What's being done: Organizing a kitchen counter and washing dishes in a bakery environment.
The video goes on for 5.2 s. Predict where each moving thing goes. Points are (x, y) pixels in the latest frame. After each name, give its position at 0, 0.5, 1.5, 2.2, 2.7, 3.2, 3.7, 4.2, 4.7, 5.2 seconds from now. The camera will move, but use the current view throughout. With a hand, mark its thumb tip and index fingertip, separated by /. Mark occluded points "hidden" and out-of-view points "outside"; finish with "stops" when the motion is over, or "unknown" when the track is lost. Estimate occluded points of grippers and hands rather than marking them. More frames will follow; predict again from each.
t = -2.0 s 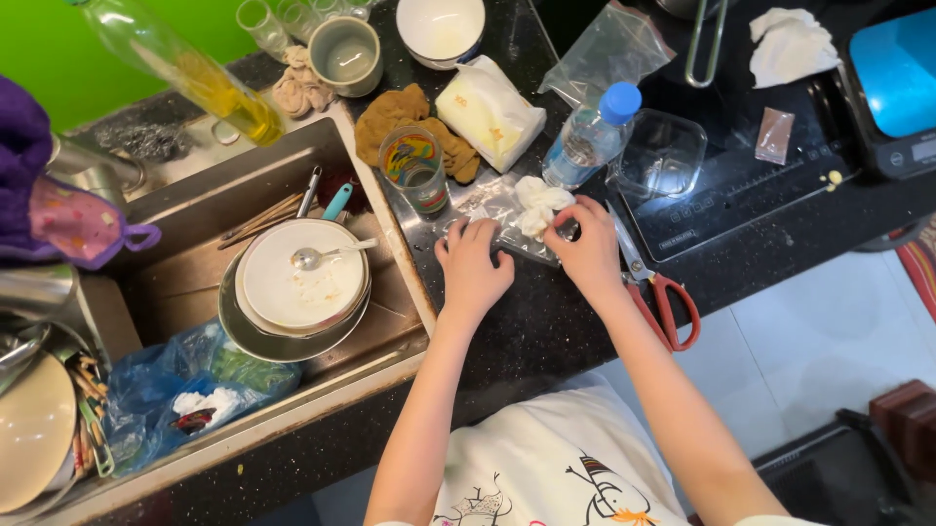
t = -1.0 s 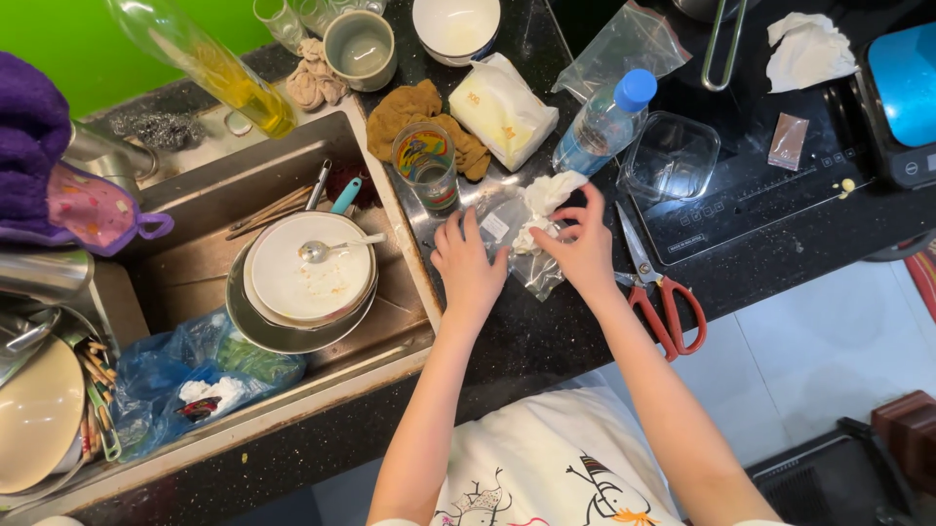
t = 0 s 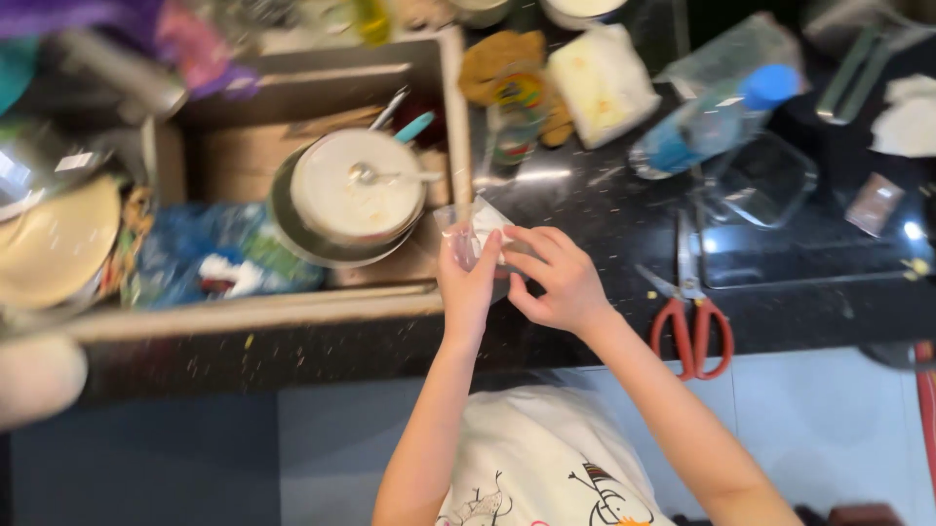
crumpled white tissue with clear plastic wrapper: (480, 229) (322, 280) hidden (197, 281) stops
white paper tissue: (907, 120) (907, 120) (907, 120) (907, 120) (907, 120) (907, 120) (907, 120) (929, 231) (837, 377) (901, 379)
left hand: (496, 233)/(482, 223) (314, 305)/(289, 309) (89, 375)/(31, 361) (235, 309)/(206, 274) (533, 325)/(536, 297) (692, 324)/(701, 310) (831, 320)/(842, 304) (852, 314)/(856, 285) (785, 378)/(785, 369) (815, 354)/(837, 352)
right hand: (515, 273)/(508, 254) (309, 322)/(306, 278) (236, 266)/(230, 263) (366, 266)/(366, 241) (677, 359)/(667, 333) (796, 381)/(779, 356) (870, 281)/(882, 257) (882, 257)/outside (791, 388)/(789, 380) (861, 393)/(866, 377)

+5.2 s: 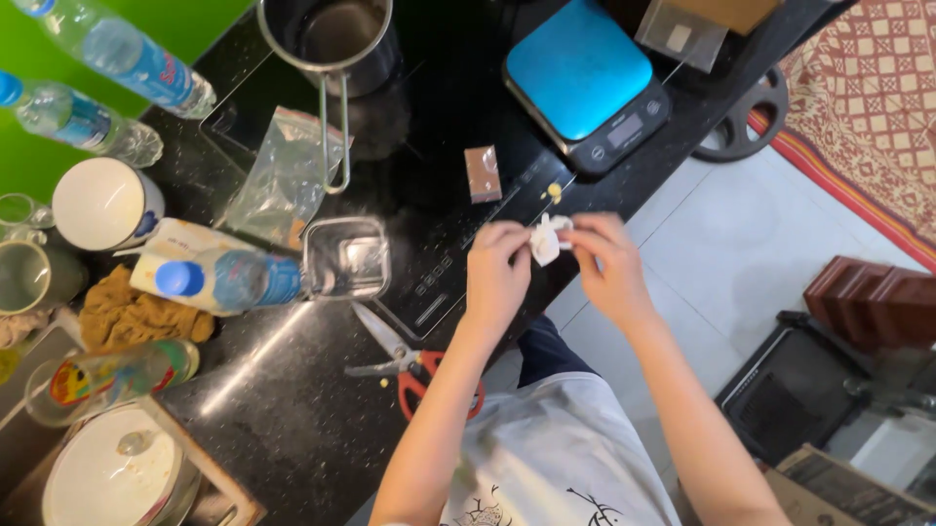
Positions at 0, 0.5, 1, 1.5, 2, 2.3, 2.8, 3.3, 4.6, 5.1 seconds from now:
white paper tissue: (547, 238) (562, 170) (567, 172) (568, 177) (569, 168) (564, 175) (553, 178) (539, 206) (512, 136) (515, 162)
left hand: (525, 243)/(532, 230) (544, 193)/(557, 168) (554, 197)/(561, 171) (569, 216)/(565, 199) (570, 208)/(566, 182) (532, 209)/(527, 150) (500, 203)/(489, 159) (474, 202)/(465, 169) (432, 220)/(414, 191) (437, 221)/(421, 191)
right hand: (578, 244)/(564, 233) (594, 183)/(577, 179) (595, 188)/(581, 182) (596, 195)/(581, 182) (580, 203)/(572, 173) (553, 195)/(568, 172) (566, 190)/(561, 183) (561, 203)/(543, 199) (531, 144)/(518, 133) (533, 169)/(523, 149)

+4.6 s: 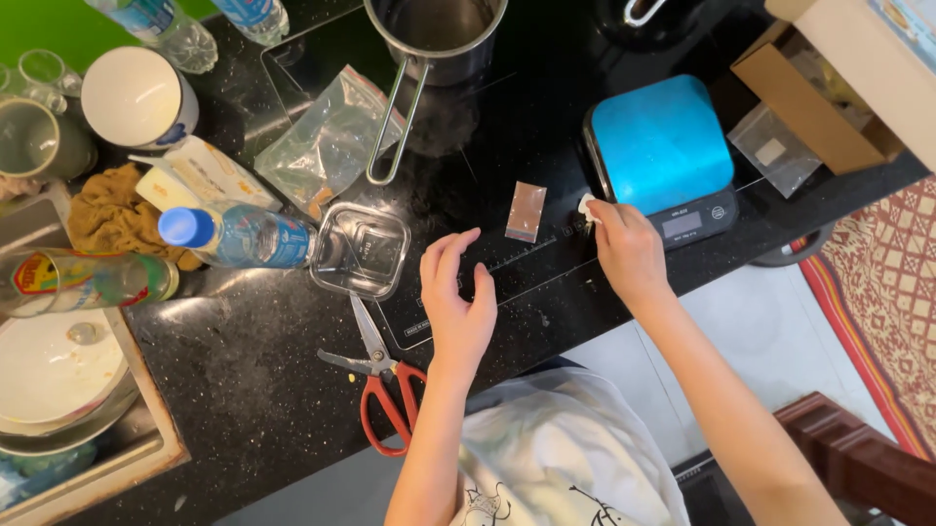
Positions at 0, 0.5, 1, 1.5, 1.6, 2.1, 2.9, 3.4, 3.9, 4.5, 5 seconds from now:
white paper tissue: (588, 207) (579, 233) (610, 268) (579, 272) (582, 275) (588, 266) (542, 292) (524, 315) (363, 383) (228, 413) (158, 500)
left hand: (479, 265)/(474, 231) (485, 269)/(482, 235) (472, 277)/(471, 245) (425, 315)/(421, 284) (406, 322)/(401, 291) (375, 347)/(366, 317) (322, 382)/(313, 357) (280, 400)/(266, 376) (208, 455)/(185, 434) outside outside
right hand: (600, 220)/(594, 205) (592, 243)/(591, 222) (618, 277)/(624, 264) (579, 271)/(611, 250) (585, 274)/(624, 243) (594, 267)/(602, 260) (554, 297)/(561, 289) (532, 315)/(540, 309) (371, 387)/(378, 371) (239, 417)/(243, 400) (167, 500)/(166, 490)

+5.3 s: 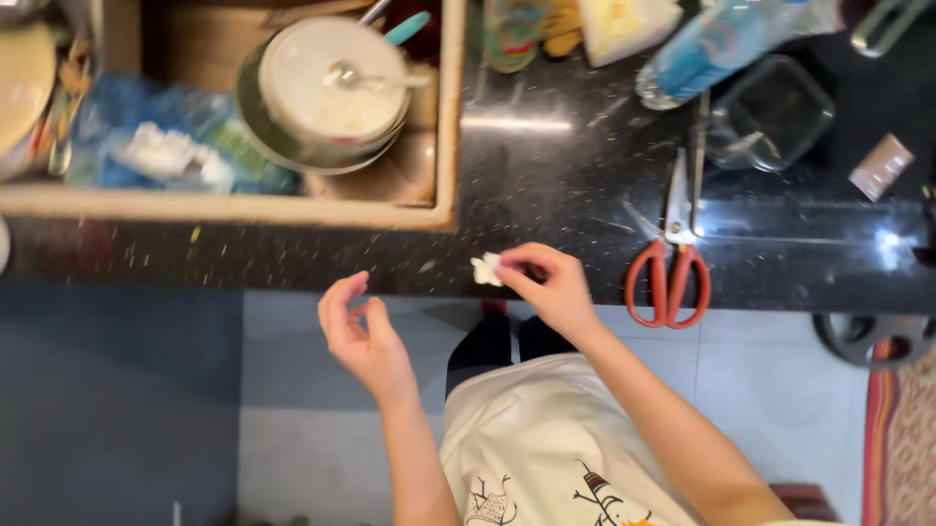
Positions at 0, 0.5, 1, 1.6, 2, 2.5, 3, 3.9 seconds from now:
white paper tissue: (487, 269) (745, 315) (828, 487) outside outside (774, 443) (739, 347) (885, 416)
left hand: (375, 298)/(364, 277) (678, 345)/(677, 329) (875, 449)/(882, 442) outside outside (803, 369)/(813, 365) (694, 275)/(703, 268) (844, 339)/(891, 328)
right hand: (501, 274)/(500, 265) (753, 329)/(758, 320) (840, 503)/(831, 490) outside outside (787, 459)/(779, 447) (755, 355)/(746, 345) (899, 429)/(887, 420)

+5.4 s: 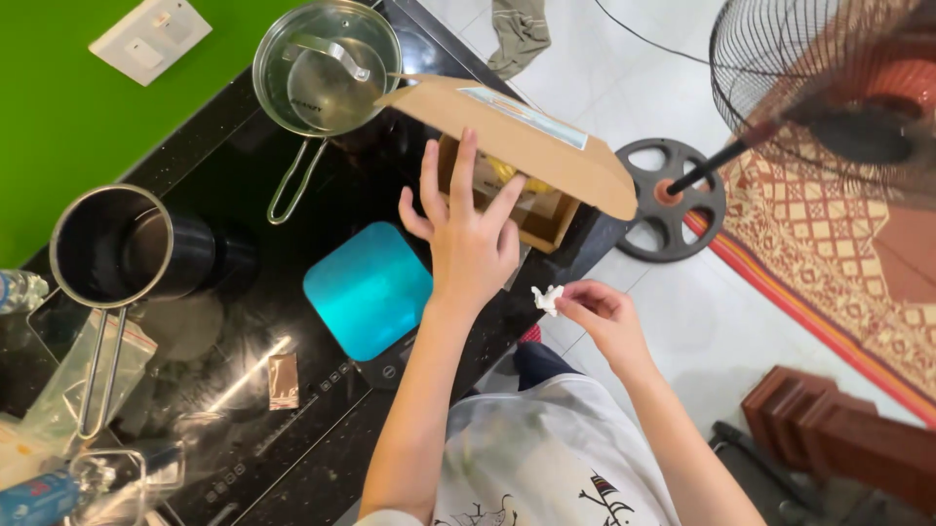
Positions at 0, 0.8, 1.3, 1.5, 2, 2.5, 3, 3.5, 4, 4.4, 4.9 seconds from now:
white paper tissue: (547, 300) (540, 200) hidden hidden hidden hidden hidden hidden hidden hidden hidden
brown cardboard box with lid: (512, 161) (514, 114) (476, 144) (454, 179) hidden hidden hidden hidden hidden hidden hidden
left hand: (503, 220)/(522, 179) (501, 161)/(523, 123) (468, 224)/(479, 202) (414, 305)/(419, 306) outside outside outside outside outside outside outside
right hand: (563, 307)/(559, 295) (546, 214)/(559, 214) (558, 272)/(566, 263) (526, 309)/(536, 308) (362, 499)/(366, 493) outside outside outside outside outside outside

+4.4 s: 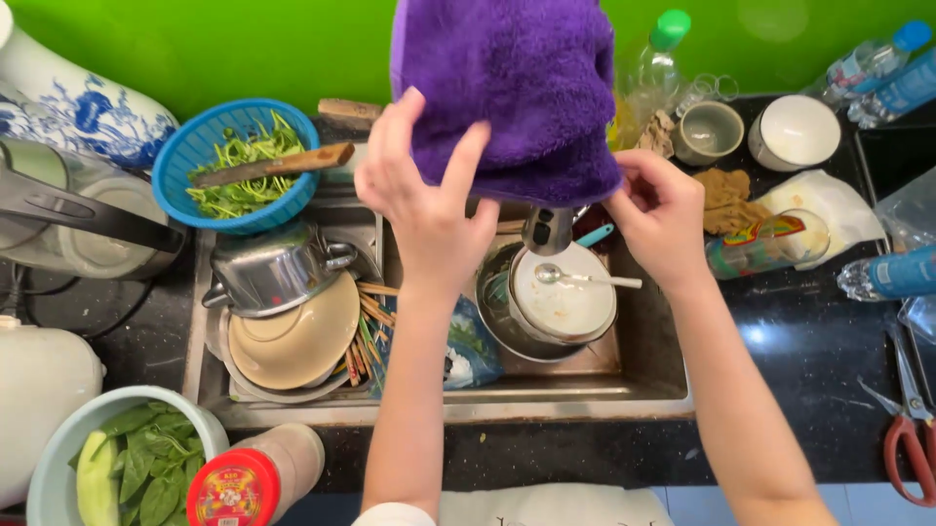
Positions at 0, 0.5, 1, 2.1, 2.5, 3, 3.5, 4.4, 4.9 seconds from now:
purple towel: (505, 99) (519, 76) (522, 40) (494, 80) stops
left hand: (484, 188)/(481, 118) (473, 171)/(428, 75) (455, 83)/(434, 45) (494, 185)/(470, 144) (486, 188)/(465, 135) (483, 208)/(465, 152) (477, 240)/(449, 186) (480, 189)/(461, 140) (460, 205)/(459, 154)
right hand: (600, 187)/(608, 170) (604, 147)/(619, 65) (606, 44)/(593, 1) (600, 341)/(599, 323) (607, 331)/(601, 321) (612, 325)/(610, 316) (599, 314)/(594, 307) (601, 325)/(593, 317) (593, 315)/(586, 308)

